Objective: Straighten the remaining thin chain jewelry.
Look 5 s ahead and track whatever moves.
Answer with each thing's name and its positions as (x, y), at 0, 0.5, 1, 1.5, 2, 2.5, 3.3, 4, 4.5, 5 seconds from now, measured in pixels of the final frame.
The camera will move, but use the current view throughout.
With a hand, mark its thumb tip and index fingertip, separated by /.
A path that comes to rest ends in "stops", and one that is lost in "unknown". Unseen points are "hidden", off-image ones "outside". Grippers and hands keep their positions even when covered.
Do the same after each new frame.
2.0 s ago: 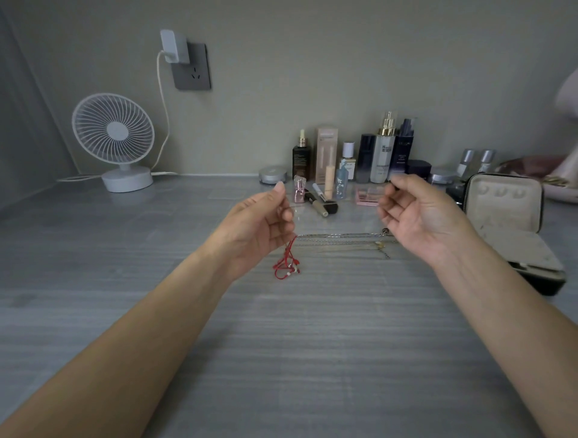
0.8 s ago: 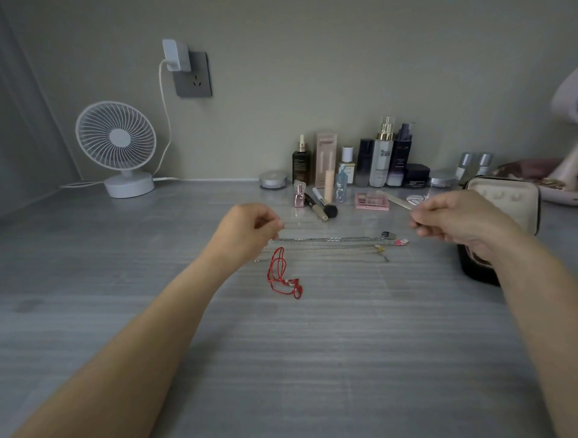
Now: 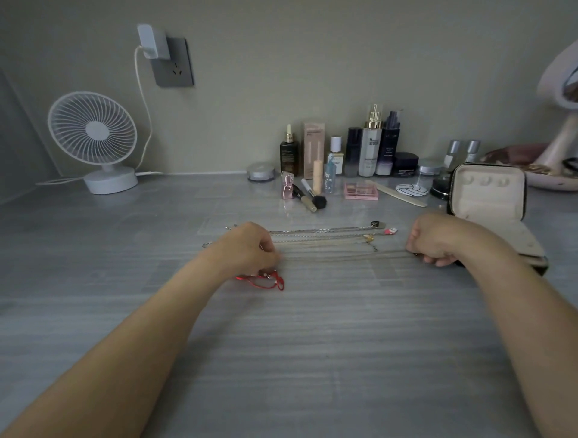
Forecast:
red cord necklace with silver pendant: (266, 280) (266, 280) (233, 293) (278, 240) (274, 223) (286, 255) (287, 219) (273, 245) (283, 224) (280, 225)
thin gold chain with black pendant: (343, 258) (299, 262) (307, 260) stops
left hand: (272, 258)/(271, 265) (251, 254)/(252, 254) (270, 226)/(274, 238) (276, 244)/(281, 252) (263, 180)/(258, 205) (296, 206)/(313, 222) (260, 168)/(258, 188) (282, 188)/(289, 195) (296, 219)/(305, 223) (297, 230)/(299, 231)
right hand: (412, 248)/(410, 253) (316, 252)/(324, 253) (264, 285)/(264, 288) (312, 226)/(308, 220) (320, 218)/(316, 222) (309, 256)/(304, 238) (340, 189)/(345, 201) (285, 237)/(283, 235) (300, 239)/(296, 238) (307, 226)/(307, 231)

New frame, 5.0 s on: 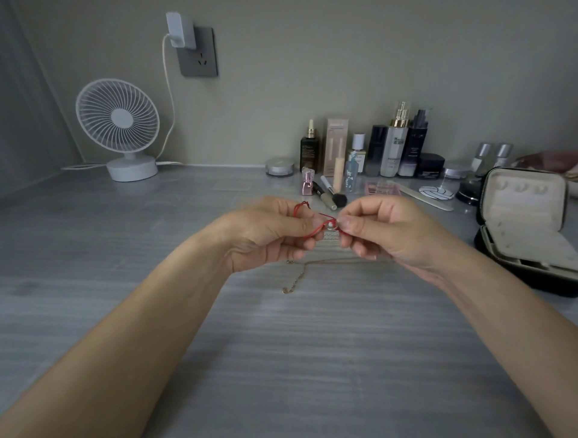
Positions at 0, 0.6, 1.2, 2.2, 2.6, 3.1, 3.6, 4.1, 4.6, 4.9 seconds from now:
red cord necklace with silver pendant: (321, 222) (321, 222) (324, 229) (324, 233) (322, 215) (329, 225) (328, 261) (352, 247) (354, 256) (348, 260)
left hand: (325, 228)/(325, 229) (328, 229)/(328, 232) (327, 240)/(328, 238) (328, 241)/(332, 239) (328, 221)/(328, 223) (312, 181)/(316, 198) (339, 215)/(339, 222) (327, 210)/(338, 207) (340, 214)/(341, 221) (337, 220)/(337, 226)
right hand: (333, 224)/(334, 229) (338, 213)/(340, 217) (329, 233)/(332, 231) (330, 222)/(331, 223) (345, 202)/(344, 196) (340, 207)/(346, 219) (335, 225)/(341, 231) (345, 205)/(350, 217) (345, 205)/(343, 208) (337, 226)/(343, 227)

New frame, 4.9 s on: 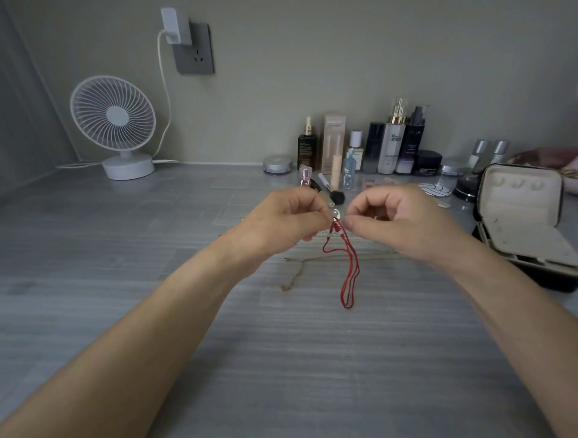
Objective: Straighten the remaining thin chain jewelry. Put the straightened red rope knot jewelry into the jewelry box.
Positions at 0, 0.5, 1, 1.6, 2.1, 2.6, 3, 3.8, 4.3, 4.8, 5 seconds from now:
red cord necklace with silver pendant: (346, 256) (343, 266) (344, 267) (310, 181) (342, 218) (348, 240) (356, 222) (364, 225) (443, 227) (508, 222) (531, 224)
black jewelry box with beige lining: (524, 227) (524, 227) (524, 227) (524, 227) (524, 227) (524, 227) (524, 227) (524, 227) (529, 227) (533, 279) (548, 286)
left hand: (335, 216)/(334, 222) (338, 235)/(335, 237) (334, 220)/(335, 221) (303, 167)/(309, 189) (335, 198)/(334, 219) (334, 192)/(351, 220) (345, 224)/(349, 244) (341, 212)/(342, 236) (424, 205)/(424, 226) (493, 200)/(497, 219) (511, 207)/(513, 224)
right hand: (335, 223)/(340, 224) (333, 215)/(337, 216) (337, 211)/(337, 214) (396, 220)/(398, 226) (330, 224)/(319, 217) (345, 199)/(343, 218) (368, 187)/(377, 203) (408, 187)/(406, 200) (500, 231)/(497, 225) (501, 274)/(497, 247) (539, 257)/(543, 252)

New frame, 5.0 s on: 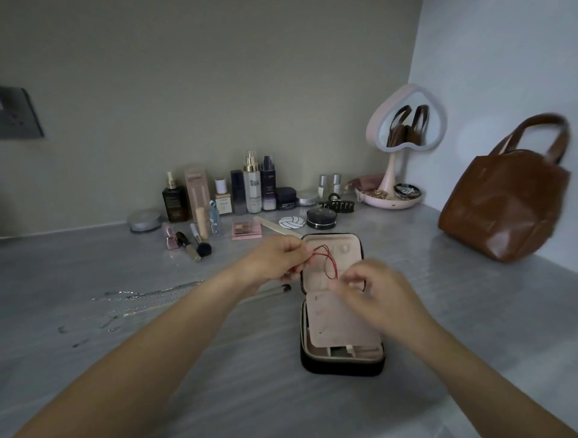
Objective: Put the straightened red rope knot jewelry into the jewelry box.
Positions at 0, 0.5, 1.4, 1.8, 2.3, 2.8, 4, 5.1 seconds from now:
red cord necklace with silver pendant: (323, 259) (323, 258) (313, 267) (318, 257) (319, 268) (317, 273) stops
thin gold chain with black pendant: (264, 295) (264, 295) (264, 295) (264, 295) (264, 295) (264, 295) (231, 270) (324, 264)
left hand: (313, 247)/(311, 263) (313, 241)/(317, 262) (311, 242)/(309, 247) (311, 249)/(307, 244) (319, 276)/(305, 263) (281, 278)/(281, 264) (220, 251)/(228, 261) (337, 245)/(338, 255)
right hand: (327, 285)/(333, 279) (329, 246)/(326, 249) (317, 234)/(326, 239) (320, 261)/(335, 271) (326, 282)/(331, 285) (316, 258)/(317, 264) (222, 244)/(233, 262) (339, 254)/(321, 234)

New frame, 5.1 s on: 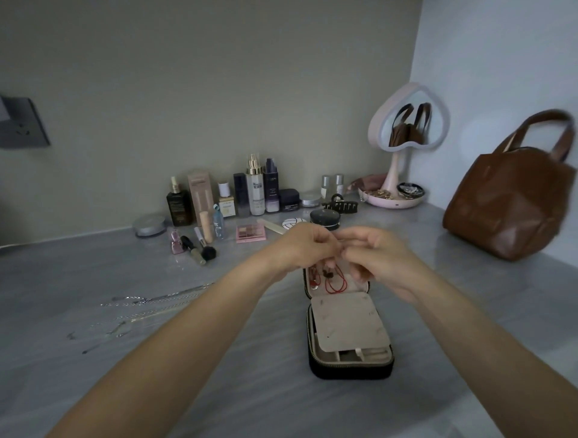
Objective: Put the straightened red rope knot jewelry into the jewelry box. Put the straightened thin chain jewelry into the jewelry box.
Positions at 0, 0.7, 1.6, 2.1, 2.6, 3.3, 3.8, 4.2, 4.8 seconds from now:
thin chain with small bar pendant: (165, 318) (165, 318) (165, 318) (165, 318) (183, 312) (110, 318) (157, 304) (248, 269) (361, 248)
left hand: (341, 248)/(342, 258) (337, 246)/(317, 216) (328, 256)/(316, 234) (213, 281)/(215, 279) (192, 310)/(192, 308) (190, 278)/(193, 290) (239, 269)/(244, 257) (282, 257)/(293, 256) (346, 244)/(347, 255)
right hand: (344, 257)/(324, 237) (332, 242)/(333, 244) (334, 259)/(350, 269) (288, 256)/(299, 264) (240, 272)/(246, 276) (194, 284)/(197, 288) (223, 243)/(226, 249) (294, 220)/(297, 225) (356, 230)/(359, 233)

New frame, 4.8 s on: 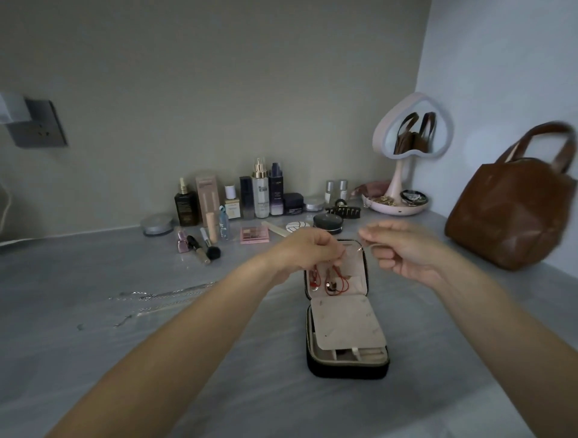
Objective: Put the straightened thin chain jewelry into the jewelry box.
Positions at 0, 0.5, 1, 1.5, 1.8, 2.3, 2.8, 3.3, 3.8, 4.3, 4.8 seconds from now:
thin chain with small bar pendant: (356, 248) (355, 236) (353, 243) (343, 257) (333, 259) (334, 262) (337, 266) (334, 262) (334, 263) (330, 267) (330, 267)
left hand: (346, 248)/(347, 257) (355, 254)/(361, 249) (354, 246)/(354, 254) (349, 249)/(343, 258) (332, 249)/(321, 231) (328, 250)/(327, 244) (329, 245)/(326, 239) (337, 243)/(329, 242) (329, 246)/(325, 238) (316, 244)/(313, 244) (214, 286)/(216, 283)
right hand: (356, 234)/(358, 237) (349, 223)/(351, 224) (359, 248)/(352, 237) (347, 256)/(347, 258) (328, 244)/(328, 247) (335, 243)/(338, 247) (343, 251)/(346, 257) (327, 239)/(331, 243) (340, 248)/(349, 258) (332, 263)/(349, 275) (278, 251)/(293, 265)

